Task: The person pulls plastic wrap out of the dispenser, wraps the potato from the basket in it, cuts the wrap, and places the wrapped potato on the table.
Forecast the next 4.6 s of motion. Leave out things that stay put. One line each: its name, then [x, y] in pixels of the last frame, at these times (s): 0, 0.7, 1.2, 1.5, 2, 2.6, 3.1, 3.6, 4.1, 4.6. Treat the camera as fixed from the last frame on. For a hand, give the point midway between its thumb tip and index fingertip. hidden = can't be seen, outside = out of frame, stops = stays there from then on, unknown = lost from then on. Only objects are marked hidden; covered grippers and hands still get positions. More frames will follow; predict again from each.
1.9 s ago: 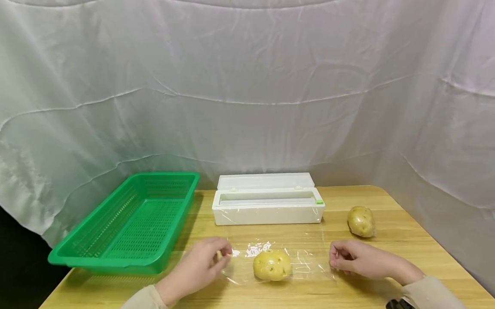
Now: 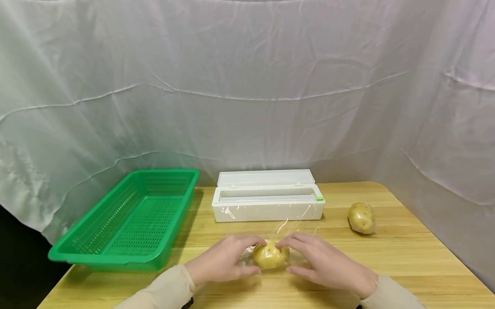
yellow potato: [271, 256] [270, 246] [270, 243] [270, 244] [269, 238] [268, 231] [267, 228] stops
clear plastic wrap sheet: [272, 246] [271, 239] [271, 236] [271, 237] [269, 232] [268, 227] [267, 225] stops
left hand: [265, 258] [266, 250] [265, 242] [265, 246] [263, 237] [261, 228] [260, 221] [261, 226] [259, 224] [258, 223]
right hand: [283, 257] [278, 245] [277, 243] [277, 242] [278, 233] [277, 224] [274, 222] stops

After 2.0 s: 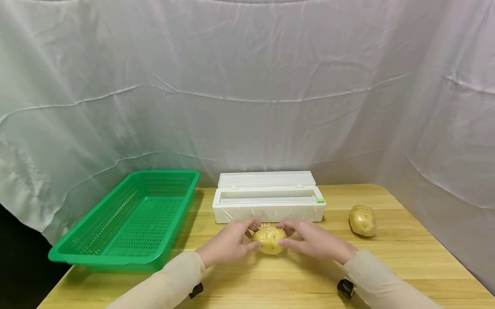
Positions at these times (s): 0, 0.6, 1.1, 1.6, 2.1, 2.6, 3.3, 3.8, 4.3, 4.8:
yellow potato: [269, 239] [268, 233] [267, 229] stops
clear plastic wrap sheet: [270, 233] [269, 229] [268, 227] [268, 226] [268, 226] [268, 225] [270, 225] [281, 227] stops
left hand: [263, 238] [262, 230] [260, 223] [261, 227] [260, 225] [258, 224] [260, 225] [269, 221] [273, 225] [269, 226]
right hand: [278, 235] [277, 225] [274, 224] [273, 228] [273, 225] [272, 224] [279, 223] [318, 209] [319, 214] [322, 216]

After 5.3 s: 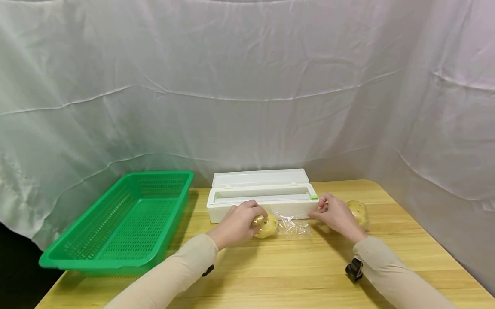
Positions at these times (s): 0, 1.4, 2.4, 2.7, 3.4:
clear plastic wrap sheet: [276, 226] [289, 228] stops
left hand: [265, 222] [306, 198] [315, 198] stops
right hand: [316, 212] [311, 201] stops

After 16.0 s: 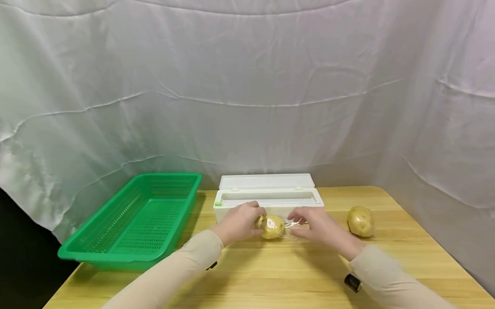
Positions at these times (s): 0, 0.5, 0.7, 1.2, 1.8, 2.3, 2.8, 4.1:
yellow potato: hidden [270, 227] [270, 228] [270, 232] [268, 248] [267, 255] [268, 257] [266, 249]
clear plastic wrap sheet: hidden [272, 227] [272, 228] [270, 232] [269, 246] [268, 255] [272, 259] [265, 250]

